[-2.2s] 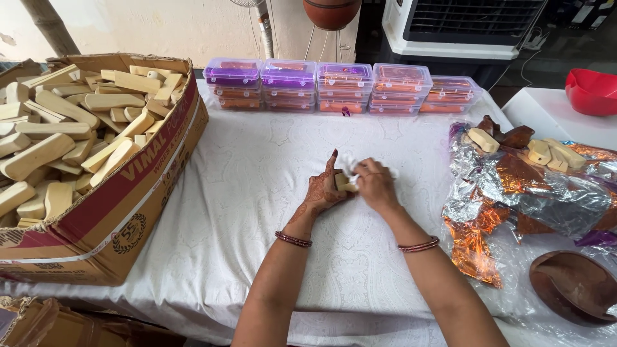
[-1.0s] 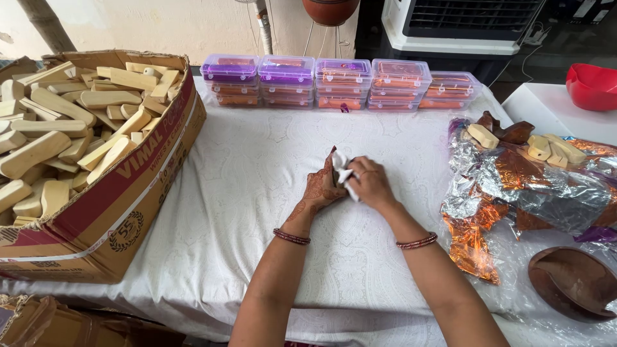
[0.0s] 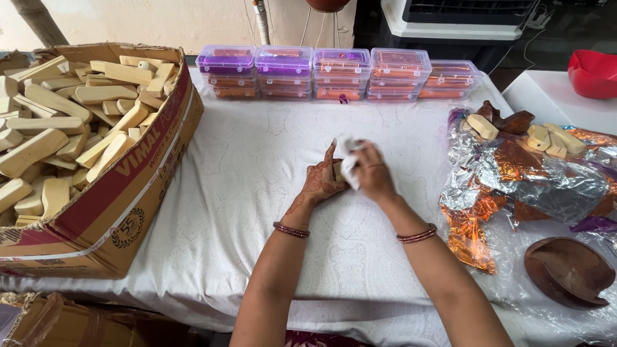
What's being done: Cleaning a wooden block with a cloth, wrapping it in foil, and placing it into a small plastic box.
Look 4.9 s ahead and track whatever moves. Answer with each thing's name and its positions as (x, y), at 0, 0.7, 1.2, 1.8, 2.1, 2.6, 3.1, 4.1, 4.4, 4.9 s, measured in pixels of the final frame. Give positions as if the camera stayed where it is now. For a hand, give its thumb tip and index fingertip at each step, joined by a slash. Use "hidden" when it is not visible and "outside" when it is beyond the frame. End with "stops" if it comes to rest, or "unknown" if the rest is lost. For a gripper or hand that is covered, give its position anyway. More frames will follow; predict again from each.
white cloth: (349, 158) (361, 159) (376, 151) (372, 153) (361, 161) (356, 157) (368, 159) (365, 160) (374, 162) (355, 159)
pair of pale wooden blocks: (339, 172) (348, 170) (354, 169) (354, 170) (351, 170) (345, 170) (351, 170) (353, 170) (354, 170) (345, 172)
right hand: (351, 165)/(350, 153) (345, 176)/(340, 168) (383, 152)/(380, 146) (379, 160)/(378, 153) (348, 171)/(347, 167) (359, 156)/(357, 152) (371, 162)/(370, 161) (343, 175)/(339, 167) (377, 159)/(375, 153) (355, 165)/(360, 159)

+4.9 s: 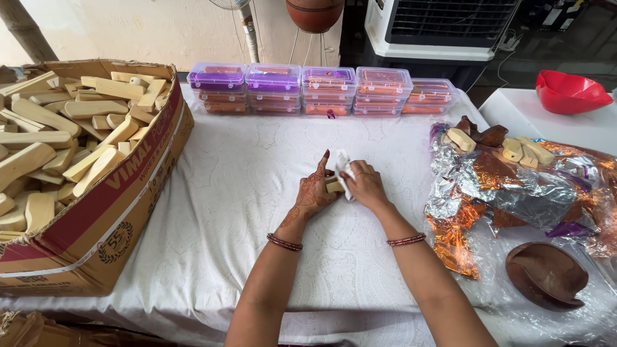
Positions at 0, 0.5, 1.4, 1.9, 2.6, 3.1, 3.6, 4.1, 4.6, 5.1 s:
white cloth: (344, 172) (355, 158) (346, 176) (333, 187) (368, 155) (353, 177) (336, 179) (346, 170) (349, 175) (367, 161)
pair of pale wooden blocks: (335, 184) (335, 166) (336, 187) (320, 177) (351, 181) (338, 188) hidden hidden hidden (349, 187)
left hand: (341, 195)/(326, 150) (334, 170)/(336, 162) (343, 201)/(333, 159) (318, 169)/(301, 158) (354, 193)/(350, 170) (342, 202)/(337, 175) (341, 204)/(336, 183) (337, 192)/(332, 169) (338, 197)/(320, 153) (345, 204)/(326, 150)
right hand: (344, 177)/(349, 171) (350, 169)/(351, 152) (343, 178)/(351, 168) (332, 186)/(333, 188) (368, 161)/(365, 148) (358, 176)/(356, 171) (343, 182)/(343, 171) (329, 183)/(332, 174) (339, 173)/(335, 169) (367, 168)/(368, 158)

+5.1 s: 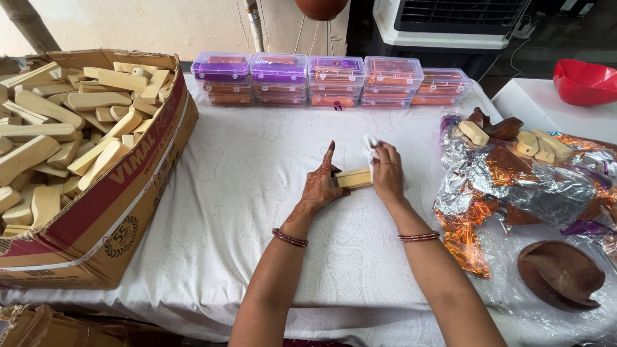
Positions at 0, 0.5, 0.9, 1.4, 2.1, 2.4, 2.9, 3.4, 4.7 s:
white cloth: (372, 152) (358, 166) (358, 171) (366, 169) (373, 141) (378, 154) (367, 142) (351, 163) (327, 154)
pair of pale wooden blocks: (354, 178) (348, 179) (347, 177) (340, 177) (355, 163) (361, 158) (356, 174) hidden hidden
left hand: (350, 195)/(330, 141) (350, 194)/(330, 142) (348, 190)/(341, 168) (345, 187)/(339, 155) (347, 167)/(356, 163) (346, 166)/(352, 161) (348, 166)/(357, 165) (335, 183)/(322, 140) (316, 162)/(331, 160)
right hand: (372, 159)/(373, 149) (359, 164)/(364, 168) (358, 170)/(355, 164) (347, 173)/(348, 166) (354, 164)/(357, 142) (388, 144)/(383, 141) (361, 162)/(362, 144) (338, 173)/(339, 160) (318, 188)/(312, 167)

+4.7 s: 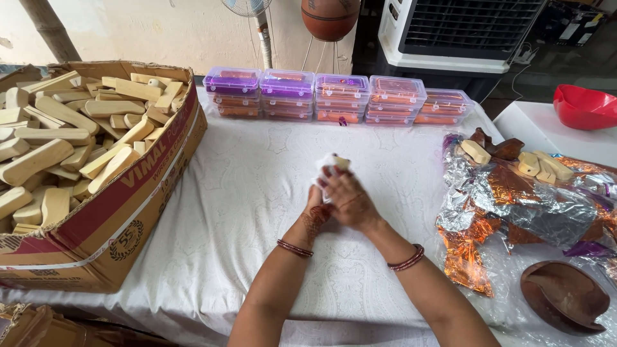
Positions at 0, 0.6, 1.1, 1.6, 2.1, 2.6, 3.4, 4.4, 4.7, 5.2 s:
white cloth: (332, 168) (371, 165) (379, 178) stops
left hand: (321, 175)/(335, 174) (351, 205)/(356, 186) (355, 201)/(360, 182) (345, 196)/(351, 181) (347, 193)/(353, 180) (368, 210)/(371, 187) (512, 310)/(535, 303) (472, 307)/(484, 288) (463, 286)/(471, 268) (458, 287)/(462, 267)
right hand: (323, 200)/(318, 179) (363, 169)/(370, 152) (502, 255)/(507, 248) outside (504, 332)/(502, 323) (476, 315)/(489, 298) (481, 257)/(489, 237) (471, 239)/(486, 228) (475, 267)/(476, 250) (467, 344)/(464, 341)

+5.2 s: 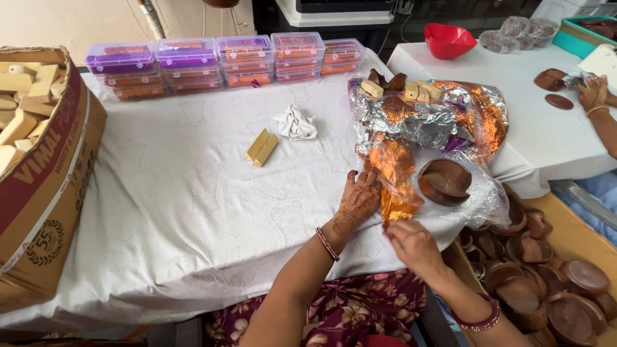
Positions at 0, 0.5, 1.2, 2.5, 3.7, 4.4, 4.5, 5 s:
orange and silver foil sheet: (397, 191) (389, 250) (285, 176) (235, 152) (254, 142) stops
left hand: (377, 195)/(377, 179) (380, 217)/(381, 197) (273, 158)/(262, 128) (227, 158)/(227, 149) (253, 166)/(235, 137) (250, 159)/(251, 143) (251, 159)/(251, 142) (263, 176)/(238, 132)
right hand: (390, 235)/(389, 235) (380, 306)/(367, 302) (286, 129)/(282, 126) (276, 162)/(261, 135) (263, 165)/(261, 143) (268, 160)/(265, 139) stops

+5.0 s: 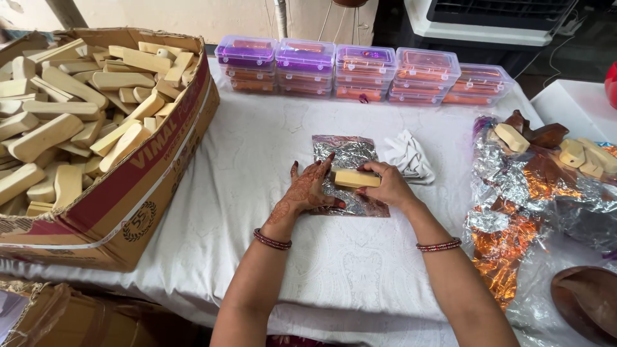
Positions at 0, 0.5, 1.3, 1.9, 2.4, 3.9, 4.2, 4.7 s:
left hand: (345, 208)/(332, 153) (336, 186)/(337, 171) (335, 188)/(337, 169) (335, 183)/(336, 178) (330, 170)/(331, 168) (320, 178)/(316, 170) (322, 162)/(308, 155) (338, 178)/(340, 167)
right hand: (356, 193)/(359, 171) (357, 193)/(356, 174) (355, 199)/(356, 193) (351, 199)/(355, 179) (361, 173)/(365, 171) (347, 192)/(350, 177) (348, 193)/(350, 177) (346, 197)/(351, 176)

